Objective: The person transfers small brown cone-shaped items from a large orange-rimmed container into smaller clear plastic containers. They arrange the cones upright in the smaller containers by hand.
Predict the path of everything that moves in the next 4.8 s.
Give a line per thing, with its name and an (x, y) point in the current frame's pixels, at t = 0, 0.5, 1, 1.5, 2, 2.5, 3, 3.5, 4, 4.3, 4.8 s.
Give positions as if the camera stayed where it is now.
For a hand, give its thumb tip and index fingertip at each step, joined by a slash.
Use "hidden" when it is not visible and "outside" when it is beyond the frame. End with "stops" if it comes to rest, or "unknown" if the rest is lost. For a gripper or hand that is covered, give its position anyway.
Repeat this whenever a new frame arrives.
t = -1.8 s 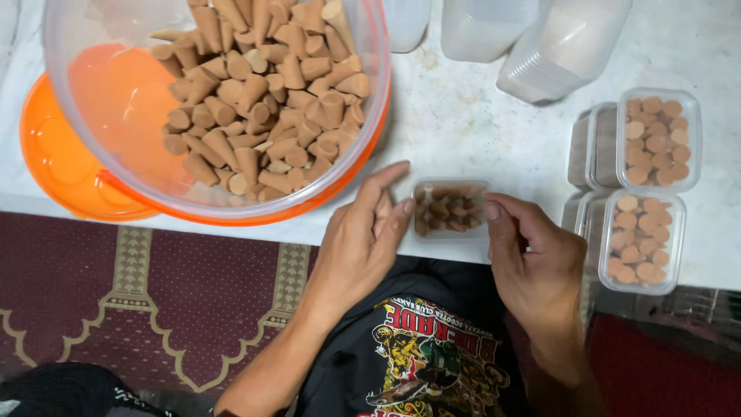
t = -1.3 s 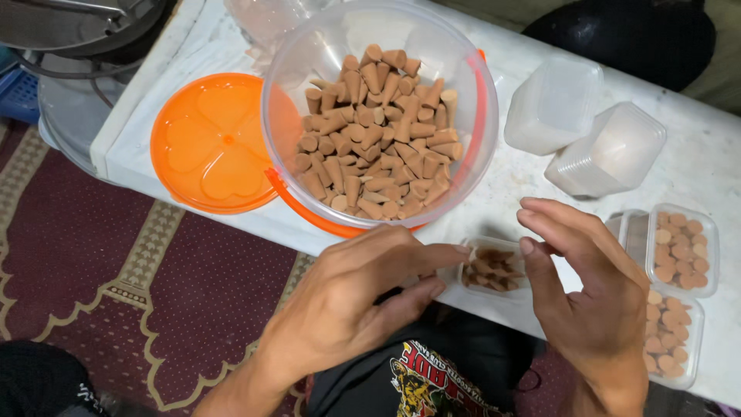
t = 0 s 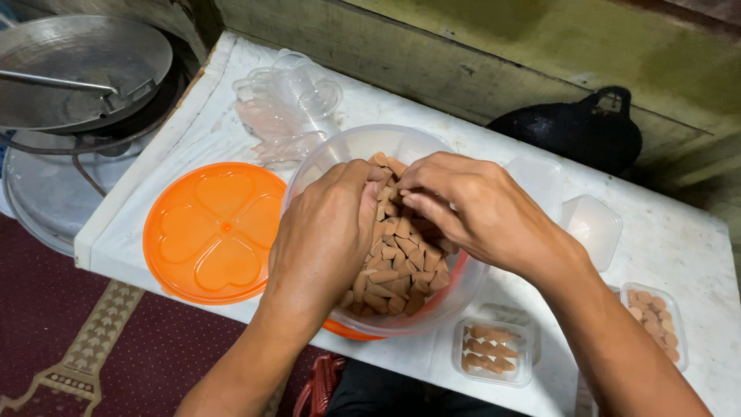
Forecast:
small brown cone: hidden (551, 315) (536, 359) (530, 347) (560, 351) (546, 352) (541, 362) (515, 352) (539, 355) (512, 351) (486, 346)
left hand: (371, 186)/(380, 181) (517, 322)/(519, 310) (481, 343)/(488, 323) (476, 340)/(482, 319) (478, 340)/(481, 321) (514, 367)/(509, 354) (510, 355)/(499, 363) (508, 359)/(502, 359) (483, 335)/(488, 324) (478, 334)/(480, 319) (473, 339)/(475, 324)
right hand: (407, 198)/(400, 197) (560, 323)/(571, 306) (533, 369)/(543, 353) (530, 348)/(530, 335) (554, 360)/(572, 333) (544, 359)/(549, 340) (540, 365)/(547, 354) (519, 357)/(518, 351) (537, 352)/(548, 353) (516, 363)/(519, 347) (483, 352)/(491, 343)

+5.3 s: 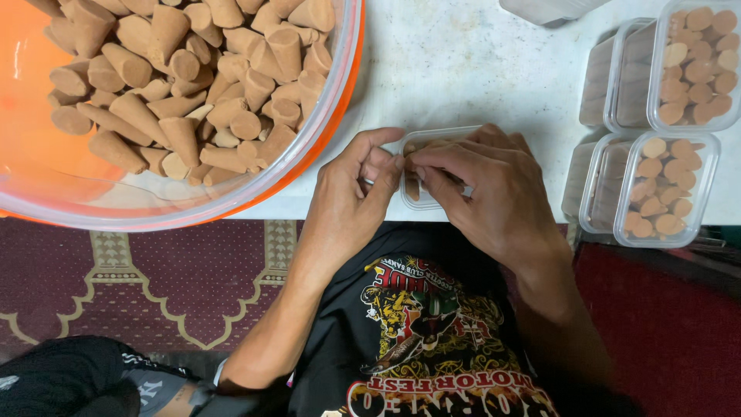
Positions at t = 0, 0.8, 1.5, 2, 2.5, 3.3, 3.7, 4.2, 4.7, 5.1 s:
small brown cone: hidden hidden hidden hidden hidden hidden hidden (447, 179) (431, 163) (423, 163)
left hand: (398, 163)/(405, 139) (409, 159)/(411, 138) (402, 202)/(406, 153) unknown
right hand: (426, 169)/(409, 156) (430, 167)/(430, 165) (453, 154)/(458, 148) (338, 101)/(309, 66) (271, 43)/(294, 81) (172, 37)/(192, 60) (232, 107)/(212, 61) (463, 189)/(462, 173) (437, 168)/(436, 166) (424, 169)/(428, 160)

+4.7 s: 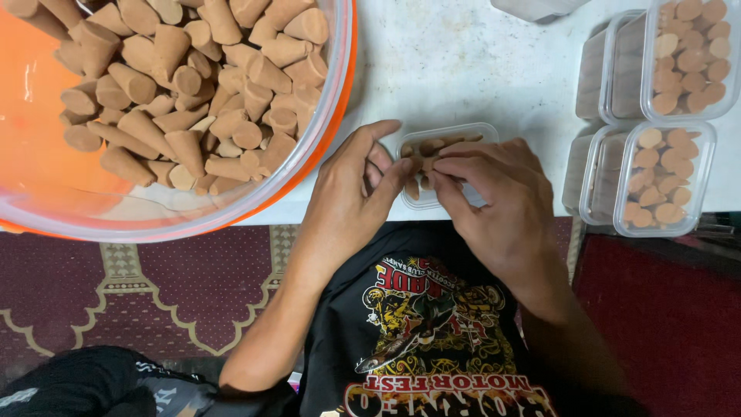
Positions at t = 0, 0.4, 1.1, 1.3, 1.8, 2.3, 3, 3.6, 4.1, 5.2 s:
small brown cone: (428, 166) (421, 166) (420, 164) (423, 165) (412, 166) hidden hidden hidden hidden hidden
left hand: (405, 165)/(401, 130) (412, 163)/(408, 131) (412, 164)/(409, 132) (412, 165)/(409, 133) (401, 182)/(394, 137) (235, 331)/(216, 232) outside/(70, 41) unknown
right hand: (435, 170)/(434, 168) (423, 171)/(426, 163) (421, 177)/(419, 161) (435, 175)/(432, 165) (458, 161)/(454, 149) (448, 101)/(443, 97) (244, 59)/(270, 78) (194, 56)/(171, 59) (122, 147)/(121, 144) (474, 163)/(479, 156)

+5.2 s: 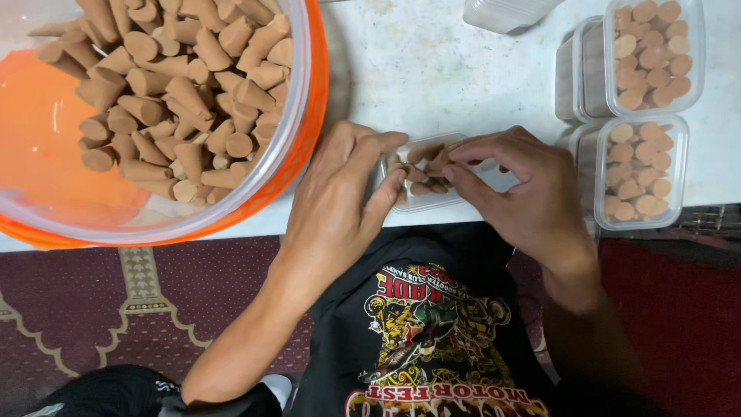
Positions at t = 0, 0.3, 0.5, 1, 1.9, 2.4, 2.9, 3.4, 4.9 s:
small brown cone: (439, 163) (431, 163) (427, 160) (403, 156) (409, 162) (401, 164) (393, 166) stops
left hand: (400, 171)/(402, 141) (402, 166)/(404, 121) (393, 157)/(394, 119) (391, 171)/(395, 130) (399, 183)/(403, 129) (397, 175)/(404, 127) (404, 166)/(403, 125) (396, 162)/(394, 126) (376, 176)/(370, 133)
right hand: (446, 167)/(449, 160) (436, 166)/(434, 163) (434, 166)/(434, 157) (410, 161)/(409, 158) (432, 170)/(422, 153) (436, 167)/(428, 146) (420, 189)/(424, 179) (414, 183)/(417, 178) (451, 192)/(422, 184)

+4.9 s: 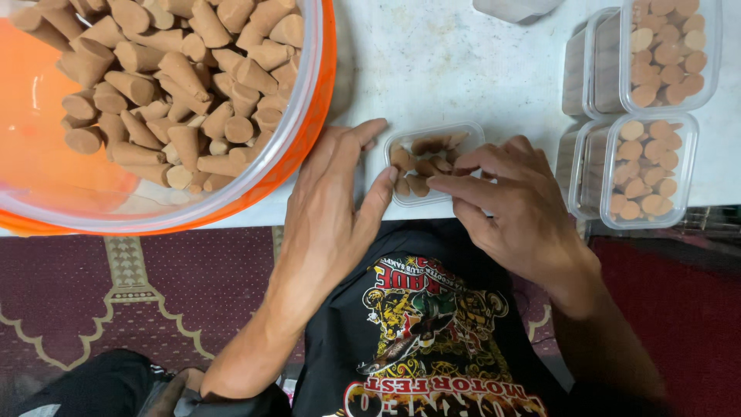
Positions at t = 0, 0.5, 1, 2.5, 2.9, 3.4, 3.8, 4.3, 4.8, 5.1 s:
small brown cone: hidden hidden hidden (401, 188) (411, 186) (411, 182) (422, 181) (434, 182) (433, 177) (432, 175)
left hand: (389, 170)/(385, 124) (89, 329)/(41, 203) (57, 47)/(82, 12) (378, 185)/(383, 153) (402, 187)/(391, 146) (399, 187)/(394, 143) (405, 176)/(393, 130) (424, 172)/(399, 118) (414, 175)/(405, 119) (413, 175)/(407, 118)
right hand: (461, 188)/(432, 179) (328, 102)/(307, 85) (254, 63)/(261, 96) (408, 191)/(405, 192) (419, 190)/(415, 180) (422, 178)/(416, 171) (459, 180)/(452, 170) (445, 189)/(450, 180) (437, 187)/(453, 190) (438, 186)/(449, 182)

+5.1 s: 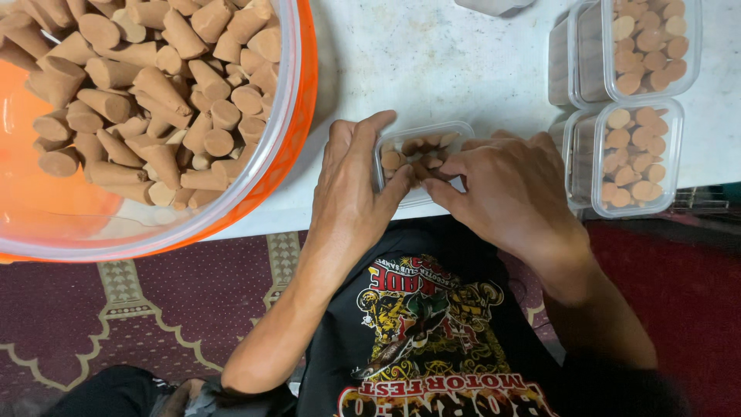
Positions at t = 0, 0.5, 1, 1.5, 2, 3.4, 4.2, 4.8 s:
small brown cone: (421, 171) (421, 176) (425, 169) (426, 176) (423, 174) hidden (427, 185) (436, 187)
right hand: (428, 182)/(438, 177) (425, 180)/(457, 202) (436, 173)/(473, 201) (444, 167)/(472, 201) (450, 179)/(465, 190) (424, 172)/(441, 195) (431, 191)/(425, 181) (466, 182)/(469, 185)

